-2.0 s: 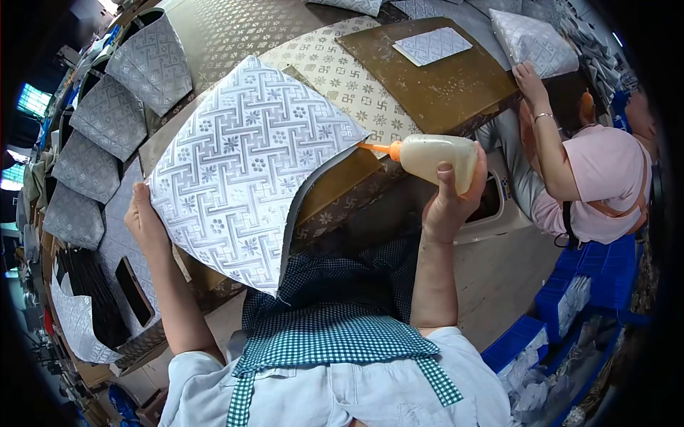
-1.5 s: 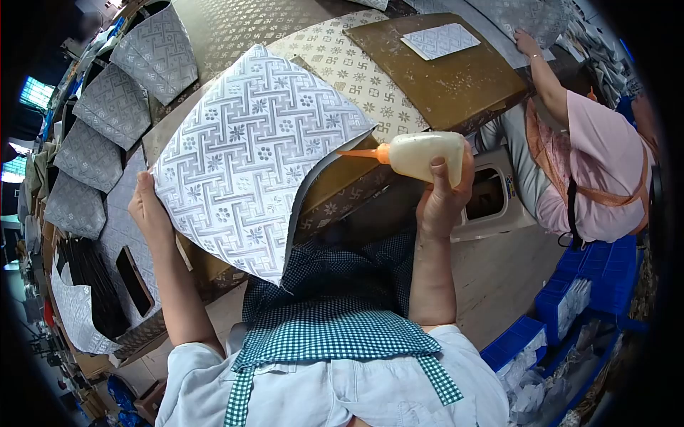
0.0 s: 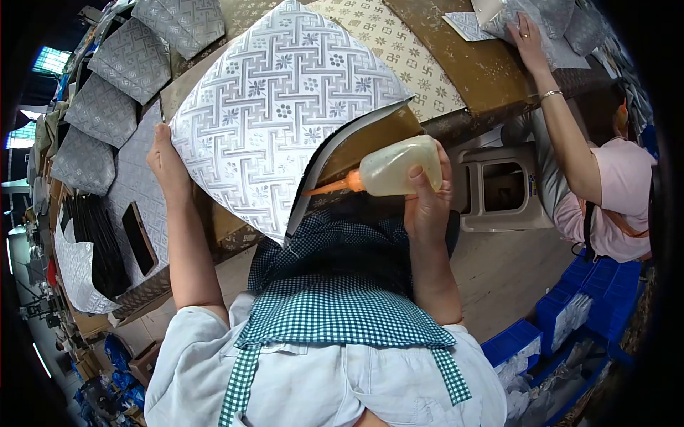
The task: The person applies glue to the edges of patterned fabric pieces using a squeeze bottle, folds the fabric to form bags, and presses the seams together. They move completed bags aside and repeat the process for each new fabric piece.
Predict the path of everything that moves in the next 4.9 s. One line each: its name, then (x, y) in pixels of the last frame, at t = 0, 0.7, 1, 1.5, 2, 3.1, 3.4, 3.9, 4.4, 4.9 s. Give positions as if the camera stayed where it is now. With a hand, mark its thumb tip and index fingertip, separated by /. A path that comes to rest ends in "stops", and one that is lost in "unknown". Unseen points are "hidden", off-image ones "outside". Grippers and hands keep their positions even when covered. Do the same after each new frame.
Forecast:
glue squeeze bottle with orange nozzle: (398, 169) (402, 181) (384, 207) (390, 201) (419, 196) (495, 184) (482, 134) (453, 118) (451, 134) (422, 152)
silver patterned fabric bag: (276, 115) (275, 120) (277, 121) (278, 121) (293, 117) outside (280, 20) (296, 24) (306, 33) (329, 39)
left hand: (161, 127)/(185, 123) (161, 126)/(187, 123) (162, 127)/(187, 126) (162, 125)/(181, 115) (310, 1)/outside unknown
right hand: (413, 167)/(429, 138) (419, 187)/(441, 151) (400, 213)/(418, 171) (406, 205)/(423, 169) (439, 202)/(445, 169) (520, 199)/(519, 166) (502, 144)/(522, 123) (463, 121)/(495, 106) (469, 140)/(492, 121) (439, 155)/(463, 136)

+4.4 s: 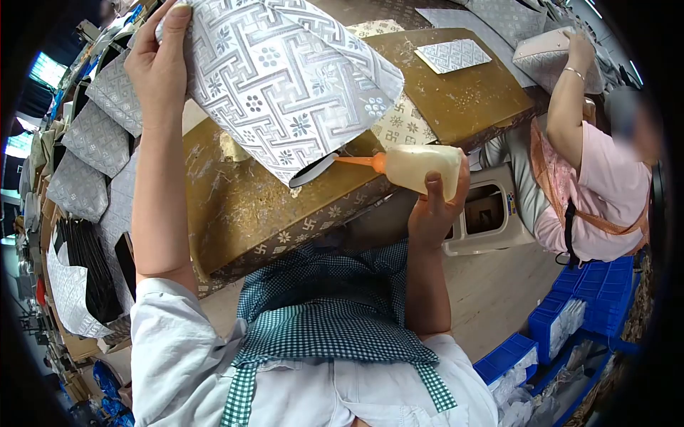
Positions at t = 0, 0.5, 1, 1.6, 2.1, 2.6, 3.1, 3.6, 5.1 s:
glue squeeze bottle with orange nozzle: (420, 169) (394, 187) (447, 183) (417, 164) (393, 169) (371, 178) (346, 203) (355, 212) (399, 182)
silver patterned fabric bag: (286, 83) (306, 88) (241, 155) (246, 166) (244, 164) (244, 161) (242, 161) (244, 164) (248, 163)
left hand: (175, 15)/outside (200, 13)/(202, 2) (146, 190)/(146, 165) (145, 192)/(157, 176) (141, 181)/(154, 168) (141, 171)/(155, 159) (142, 172)/(154, 160) (142, 173)/(154, 160) (144, 170)/(149, 155)
right hand: (436, 173)/(459, 152) (409, 189)/(432, 168) (464, 192)/(480, 172) (430, 166)/(455, 148) (405, 170)/(428, 147) (383, 179)/(408, 154) (357, 204)/(376, 172) (370, 215)/(392, 180) (409, 189)/(444, 165)

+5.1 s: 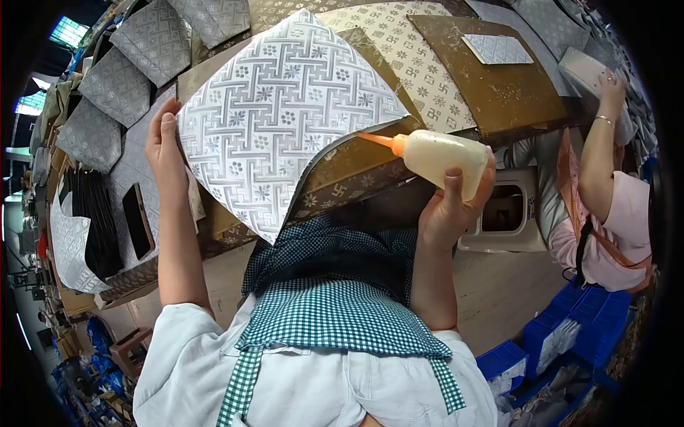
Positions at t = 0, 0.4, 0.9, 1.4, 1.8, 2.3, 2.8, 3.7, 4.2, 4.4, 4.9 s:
glue squeeze bottle with orange nozzle: (442, 159) (429, 167) (484, 193) (480, 165) (471, 154) (479, 165) (485, 161) (494, 156) (462, 147) (488, 170) (558, 174)
silver patterned fabric bag: (281, 120) (289, 116) (293, 64) (331, 45) (338, 49) (346, 55) (342, 53) (174, 37) (142, 90) stops
left hand: (166, 114)/(173, 101) (284, 15)/outside outside outside outside outside outside (93, 114)/(114, 104) (138, 149)/(122, 152) (182, 127)/(171, 107) (354, 81)/(351, 54)
right hand: (454, 168)/(487, 151) (438, 174)/(470, 154) (497, 208)/(507, 190) (489, 173)/(521, 159) (479, 159)/(512, 144) (489, 174)/(517, 160) unknown

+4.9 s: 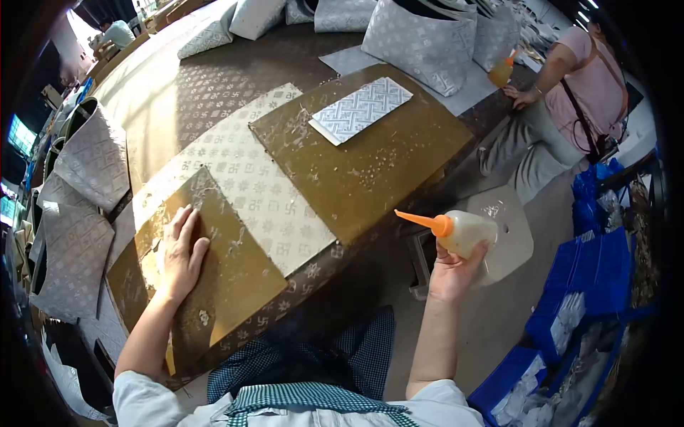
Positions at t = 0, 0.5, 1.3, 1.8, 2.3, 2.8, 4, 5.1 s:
glue squeeze bottle with orange nozzle: (467, 233) (458, 145) (495, 96) (492, 119) (403, 64) (376, 69) (345, 40) (346, 49)
silver patterned fabric bag: (256, 16) (256, 16) (256, 16) (256, 16) (256, 16) outside (153, 191) (140, 191)
silver patterned fabric bag: (208, 35) (208, 35) (208, 35) (208, 35) (208, 35) (208, 35) (208, 35) (218, 63)
left hand: (203, 241)/(193, 212) (201, 245)/(184, 223) (205, 243)/(187, 222) (202, 242)/(186, 220) (226, 131)/(209, 106) outside (66, 160)/(86, 158) (176, 57)/(176, 51)
right hand: (487, 245)/(475, 224) (486, 138)/(461, 136) (532, 84)/(496, 88) (523, 108)/(491, 113) (427, 53)/(402, 62) (390, 59)/(373, 73) (360, 25)/(341, 39) (361, 35)/(344, 53)

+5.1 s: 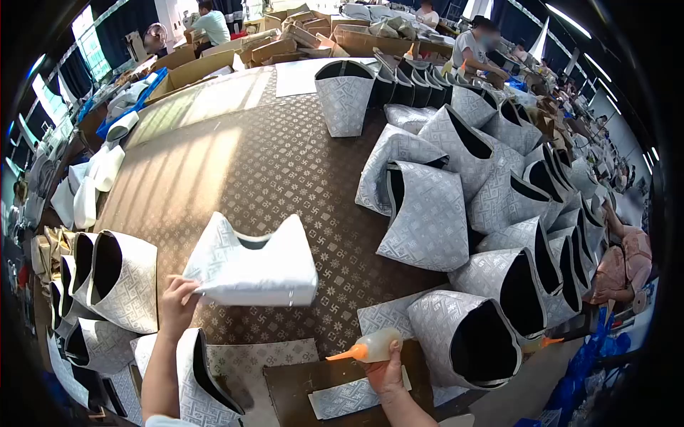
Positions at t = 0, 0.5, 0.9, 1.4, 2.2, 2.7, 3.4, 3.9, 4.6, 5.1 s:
glue squeeze bottle with orange nozzle: (377, 345) (363, 329) (293, 304) (252, 358) outside outside outside outside outside outside
silver patterned fabric bag: (254, 264) (220, 329) (220, 329) (220, 329) (220, 329) (231, 330) (220, 388) outside (243, 411) (243, 411)
left hand: (200, 295)/(198, 289) (270, 342)/(266, 303) (306, 316)/(291, 284) (265, 371)/(243, 337) outside/(237, 426) (225, 376)/(208, 352) (179, 426)/(193, 417) outside outside outside
right hand: (400, 342)/(378, 335) (388, 326)/(356, 321) (343, 293)/(358, 272) (320, 313)/(318, 290) outside/(318, 426) outside outside outside outside outside

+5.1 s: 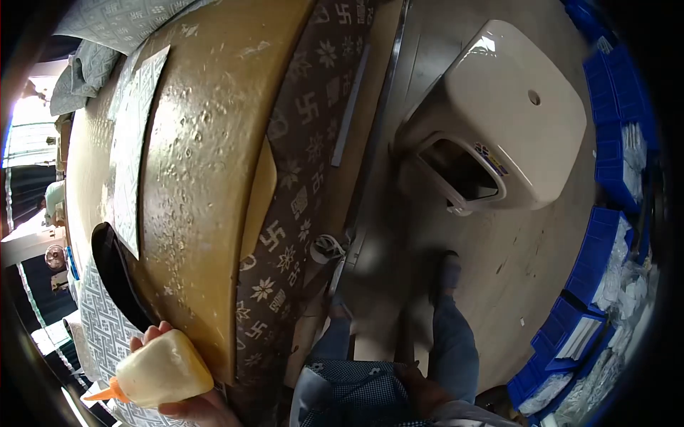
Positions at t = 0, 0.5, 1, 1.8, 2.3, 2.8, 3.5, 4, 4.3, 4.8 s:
glue squeeze bottle with orange nozzle: (160, 370) (150, 378) outside outside outside outside outside outside outside outside
silver patterned fabric bag: (112, 326) (112, 326) (112, 326) (123, 330) (125, 318) (169, 344) (168, 318) (168, 323) stops
left hand: (157, 411)/(132, 331) (163, 415)/(133, 329) outside (132, 408)/(119, 385) (119, 382)/(117, 368) (145, 407)/(142, 395) (145, 396)/(145, 378) stops
right hand: (364, 350)/(369, 346) (353, 327)/(359, 320) outside outside outside outside unknown

